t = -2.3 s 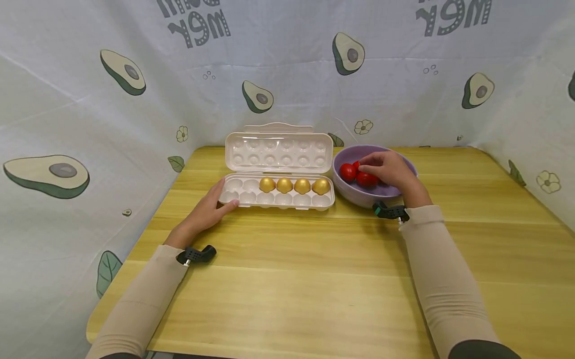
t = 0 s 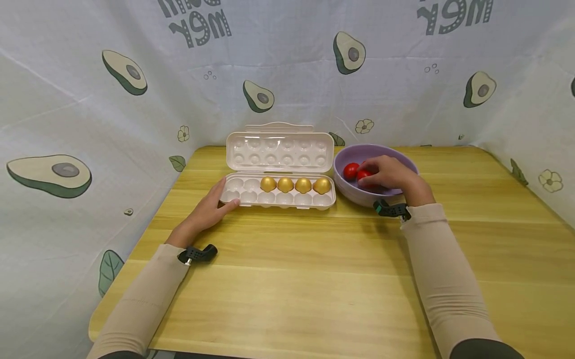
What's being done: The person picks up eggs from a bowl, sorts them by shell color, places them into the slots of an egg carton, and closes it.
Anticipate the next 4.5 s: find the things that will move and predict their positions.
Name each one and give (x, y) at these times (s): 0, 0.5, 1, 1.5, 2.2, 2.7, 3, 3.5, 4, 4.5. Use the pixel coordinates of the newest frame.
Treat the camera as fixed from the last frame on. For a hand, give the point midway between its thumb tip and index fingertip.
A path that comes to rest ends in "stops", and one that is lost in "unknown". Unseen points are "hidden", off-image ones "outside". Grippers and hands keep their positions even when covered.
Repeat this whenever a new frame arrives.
red egg: (365, 177) (363, 173) (359, 171) (357, 168) (353, 165) (347, 165) (344, 166) (337, 169) (331, 173) (329, 183)
right hand: (371, 178) (369, 173) (367, 169) (365, 166) (359, 165) (353, 165) (351, 166) (343, 169) (338, 172) (336, 184)

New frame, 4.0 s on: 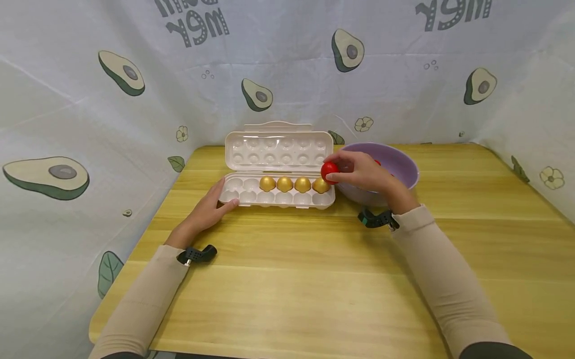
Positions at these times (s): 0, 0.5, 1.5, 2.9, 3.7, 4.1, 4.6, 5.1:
red egg: (330, 172) (328, 182) (325, 190) (322, 197) stops
right hand: (336, 171) (335, 183) (334, 193) (337, 195) (338, 185) (351, 176) (367, 166) (378, 163)

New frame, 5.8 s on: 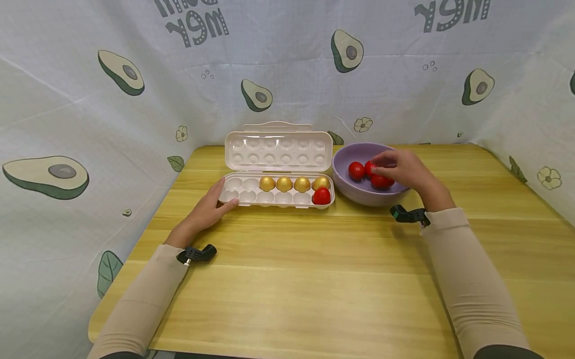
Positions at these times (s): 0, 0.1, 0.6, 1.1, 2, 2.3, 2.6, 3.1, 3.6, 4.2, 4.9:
red egg: (382, 181) (382, 181) (382, 182) (381, 182) (380, 182) (379, 182) (379, 182) (378, 181) (377, 179) (378, 175) (375, 169)
right hand: (385, 167) (385, 168) (386, 172) (385, 176) (386, 180) (385, 181) (385, 182) (384, 182) (384, 179) (384, 175) (381, 166)

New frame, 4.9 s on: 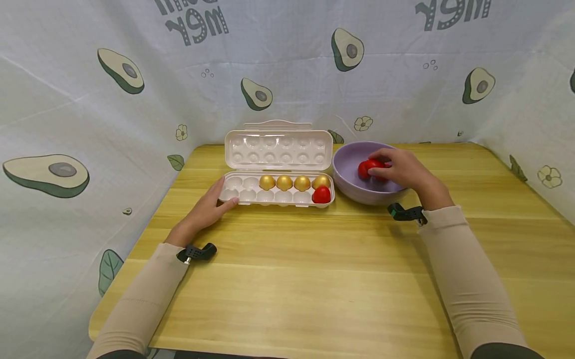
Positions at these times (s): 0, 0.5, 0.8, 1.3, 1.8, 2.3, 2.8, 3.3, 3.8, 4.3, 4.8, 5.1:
red egg: (375, 168) (366, 163) (362, 161) (354, 161) (343, 163) (335, 165) (324, 170) (314, 177) (311, 181) (309, 185) (307, 188) (306, 190)
right hand: (382, 165) (373, 163) (369, 161) (361, 161) (352, 163) (343, 165) (331, 170) (322, 177) (320, 181) (319, 185) (317, 188) (317, 190)

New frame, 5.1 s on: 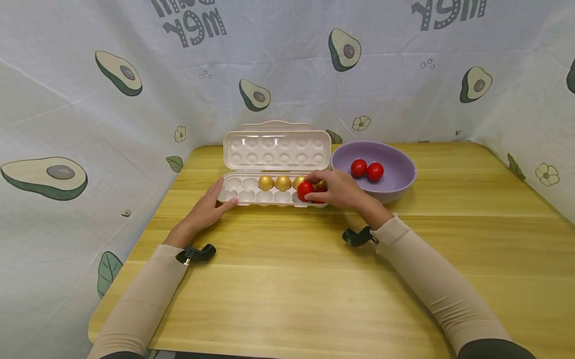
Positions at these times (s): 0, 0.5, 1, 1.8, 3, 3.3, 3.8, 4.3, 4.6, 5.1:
right hand: (315, 190) (316, 191) (317, 191) (318, 188) (352, 154) (361, 150) (370, 147) (378, 147) (380, 150) (382, 155)

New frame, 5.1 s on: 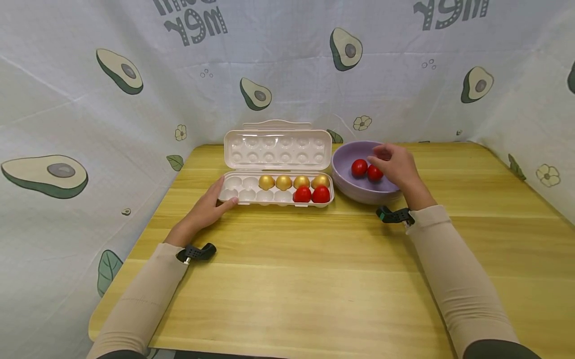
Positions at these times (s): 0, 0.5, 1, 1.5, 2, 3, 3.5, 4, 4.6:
right hand: (383, 155) (383, 157) (381, 160) (381, 162) (380, 164) (377, 173) stops

